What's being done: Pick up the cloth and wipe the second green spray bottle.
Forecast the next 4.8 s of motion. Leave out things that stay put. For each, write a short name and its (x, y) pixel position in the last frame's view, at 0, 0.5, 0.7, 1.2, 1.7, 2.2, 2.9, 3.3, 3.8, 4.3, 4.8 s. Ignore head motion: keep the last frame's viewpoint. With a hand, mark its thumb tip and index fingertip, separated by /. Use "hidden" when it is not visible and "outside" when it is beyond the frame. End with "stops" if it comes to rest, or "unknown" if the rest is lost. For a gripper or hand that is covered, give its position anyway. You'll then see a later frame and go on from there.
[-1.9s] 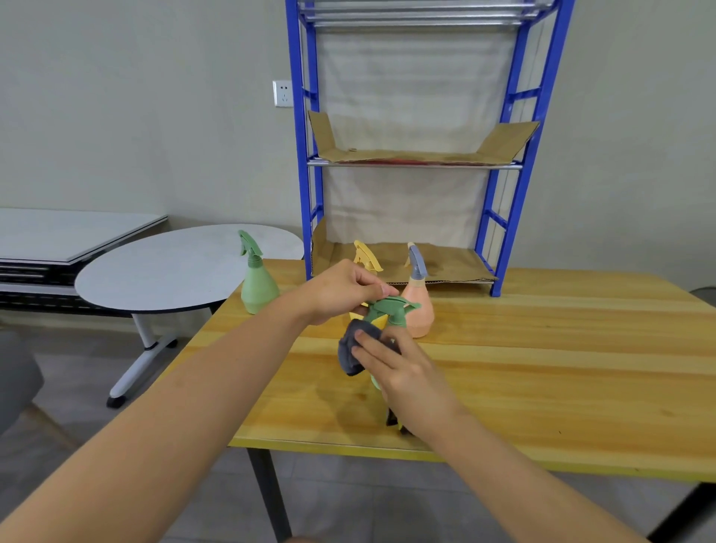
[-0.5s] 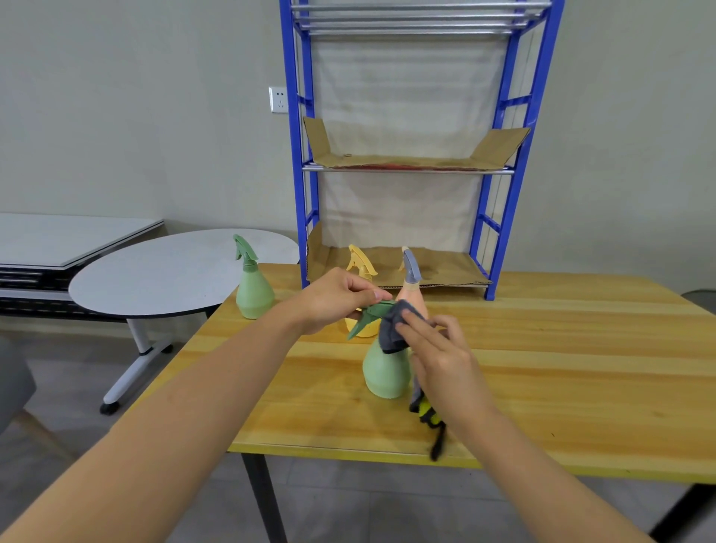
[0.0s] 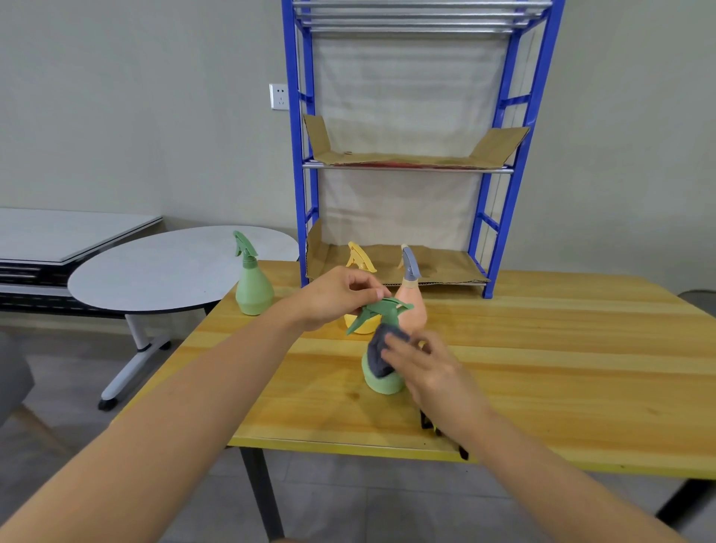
green spray bottle: (384, 354) (389, 347) (388, 349) (390, 343) (392, 342) (397, 356) (400, 347) (403, 346) (403, 350) stops
gray and yellow cloth: (390, 357) (382, 387) (381, 358) (379, 394) (380, 379) (403, 347) (410, 376) (416, 379) (430, 350) (430, 362) (444, 322)
left hand: (382, 292)/(387, 299) (386, 295)/(392, 293) (388, 295)/(392, 294) (387, 296)/(392, 294) (386, 295)/(395, 291) (391, 293)/(402, 290) (391, 292)/(403, 291) (392, 292)/(405, 292) (391, 293)/(403, 292) (391, 294)/(402, 294) (391, 310)/(391, 282)
right hand: (403, 375)/(384, 354) (394, 393)/(381, 388) (395, 383)/(386, 378) (386, 420)/(379, 414) (399, 393)/(384, 381) (420, 360)/(401, 342) (430, 371)/(409, 363) (437, 372)/(418, 367) (450, 358)/(428, 341) (448, 392)/(430, 368) (464, 331)/(440, 309)

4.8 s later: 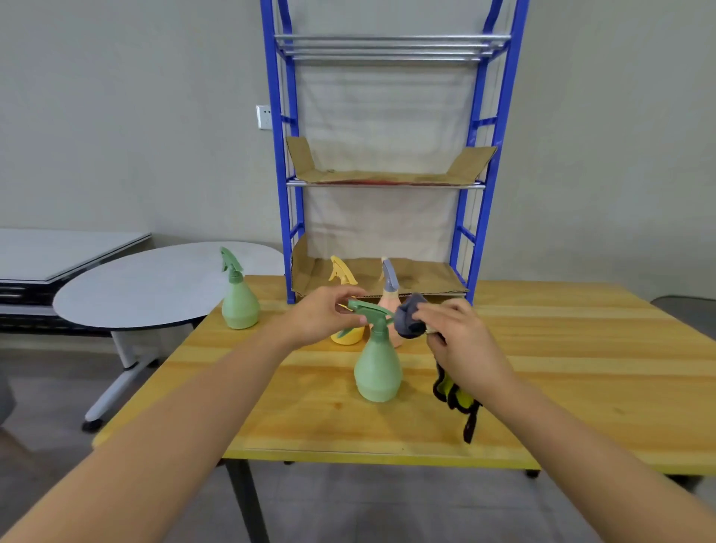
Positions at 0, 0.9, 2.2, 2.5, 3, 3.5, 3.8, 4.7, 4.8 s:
green spray bottle: (378, 358) (375, 360) (378, 364) (381, 364) (383, 373) (360, 374) (358, 363) stops
gray and yellow cloth: (418, 329) (398, 333) (395, 345) (426, 355) (435, 363) (388, 372) (356, 393) (351, 411) (356, 374)
left hand: (369, 319)/(369, 293) (366, 317)/(364, 312) (374, 298)/(378, 313) (388, 318)/(388, 317) (375, 317)/(396, 320) (373, 323)/(379, 314) (366, 320)/(367, 316) (369, 316)/(373, 314) (369, 316)/(373, 313)
right hand: (437, 338)/(414, 318) (403, 320)/(387, 302) (401, 362)/(385, 340) (444, 371)/(424, 348) (455, 379)/(431, 353) (401, 386)/(379, 365) (373, 418)/(356, 404) (356, 415)/(346, 411) (368, 389)/(353, 378)

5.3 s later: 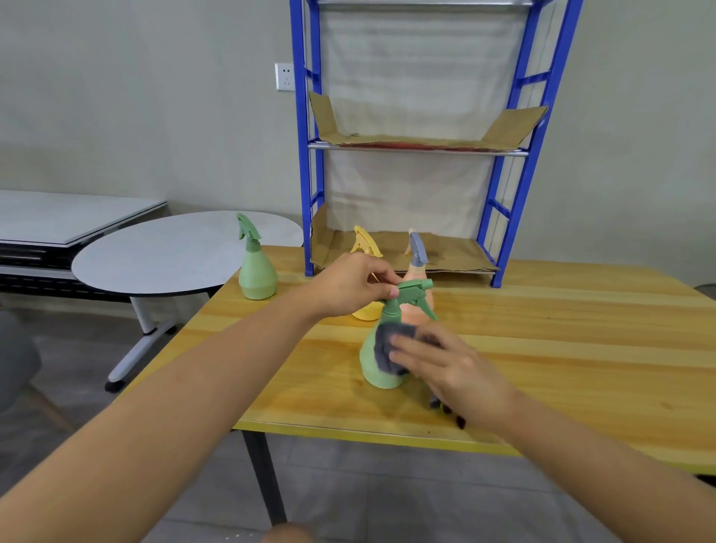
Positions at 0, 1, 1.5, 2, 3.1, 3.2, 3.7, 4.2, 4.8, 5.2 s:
green spray bottle: (384, 341) (387, 341) (400, 332) (399, 336) (400, 340) (396, 343) (399, 339) (400, 339) (400, 340) (395, 323)
gray and yellow cloth: (398, 352) (429, 369) (382, 361) (378, 383) (424, 313) (405, 323) (442, 335) (459, 313) (404, 299) (464, 312)
left hand: (393, 291)/(399, 287) (395, 290)/(401, 287) (411, 289)/(402, 290) (409, 291)/(399, 292) (405, 284)/(406, 293) (404, 283)/(406, 293) (402, 284)/(406, 293) (380, 288)/(392, 286) (412, 369)/(396, 320) (408, 343)/(384, 310)
right hand: (414, 375)/(392, 368) (443, 377)/(421, 360) (401, 371)/(382, 358) (376, 401)/(367, 396) (441, 329)/(431, 299) (418, 341)/(405, 316) (461, 339)/(446, 308) (473, 317)/(458, 285) (423, 303)/(401, 286) (478, 317)/(459, 285)

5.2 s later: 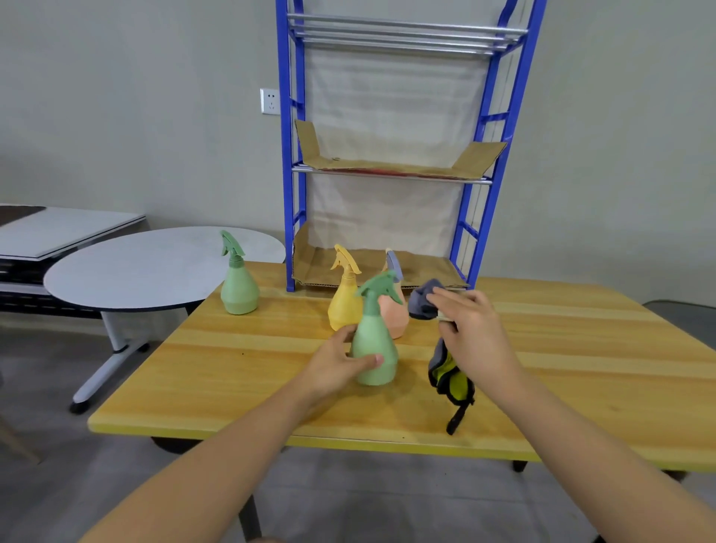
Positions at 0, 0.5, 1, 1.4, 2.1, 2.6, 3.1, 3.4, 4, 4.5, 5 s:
green spray bottle: (373, 336) (359, 309) (358, 313) (359, 315) (359, 314) (357, 311) (348, 315) (354, 320) (353, 325) (366, 326) (357, 321)
gray and yellow cloth: (434, 325) (405, 374) (404, 371) (405, 370) (406, 367) (394, 367) (388, 356) (400, 354) (402, 356) (409, 354) (389, 336)
left hand: (384, 354)/(363, 324) (378, 314)/(364, 306) (375, 308)/(366, 309) (360, 310)/(360, 309) (367, 318)/(366, 312) (366, 310)/(367, 311) (372, 305)/(357, 309) (361, 316)/(363, 315) (362, 304)/(365, 312) (365, 298)/(376, 313) (355, 291)/(371, 312)
right hand: (447, 329)/(430, 301) (416, 378)/(401, 342) (413, 374)/(402, 337) (414, 376)/(403, 339) (419, 372)/(409, 336) (417, 379)/(399, 356) (405, 378)/(388, 347) (411, 376)/(396, 344) (415, 369)/(403, 336) (420, 357)/(415, 322) (395, 353)/(384, 329)

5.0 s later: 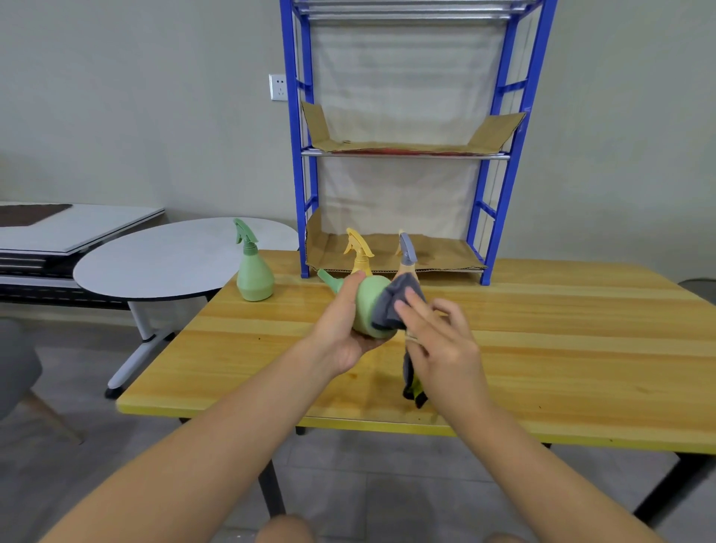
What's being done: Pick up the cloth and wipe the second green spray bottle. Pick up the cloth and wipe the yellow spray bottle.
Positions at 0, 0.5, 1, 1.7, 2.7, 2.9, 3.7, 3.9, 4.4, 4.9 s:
green spray bottle: (369, 303) (346, 295) (285, 302) (299, 262) stops
yellow spray bottle: (361, 273) (361, 273) (361, 273) (361, 273) (388, 322) (387, 331) (391, 322) (390, 320) (383, 332) (388, 326)
gray and yellow cloth: (402, 317) (375, 350) (360, 330) (359, 298) (414, 317) (406, 333) (373, 350) (369, 350) (388, 329) (389, 361)
left hand: (367, 272)/(383, 294) (347, 269)/(350, 286) (310, 313)/(277, 298) (313, 280)/(286, 270) (391, 277)/(389, 268) (392, 280)/(392, 280) (387, 279)/(391, 279) (386, 280)/(391, 280) stops
right hand: (408, 333)/(397, 309) (387, 355)/(371, 331) (373, 338)/(350, 313) (372, 311)/(350, 289) (437, 337)/(411, 309) (426, 349)/(401, 322) (381, 361)/(380, 361) (375, 370)/(372, 373) (408, 356)/(384, 339) (391, 387)/(389, 373)

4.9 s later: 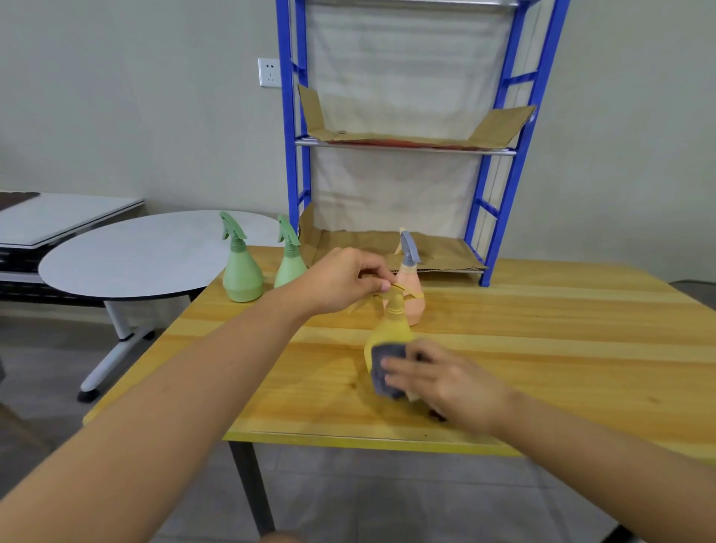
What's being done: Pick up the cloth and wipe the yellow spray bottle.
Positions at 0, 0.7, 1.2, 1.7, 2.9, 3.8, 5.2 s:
gray and yellow cloth: (393, 372) (407, 336) (394, 376) (393, 375) (422, 335) (403, 323) (409, 329)
left hand: (386, 284)/(390, 285) (387, 284)/(389, 284) (383, 284)/(386, 286) (394, 306)/(396, 277) (390, 312)/(402, 297) (373, 262)/(377, 264) (373, 271)/(379, 271)
right hand: (396, 401)/(393, 385) (415, 354)/(398, 337) (412, 389)/(389, 379) (411, 389)/(388, 380) (433, 356)/(413, 339) (412, 339)/(394, 314) (422, 343)/(404, 315)

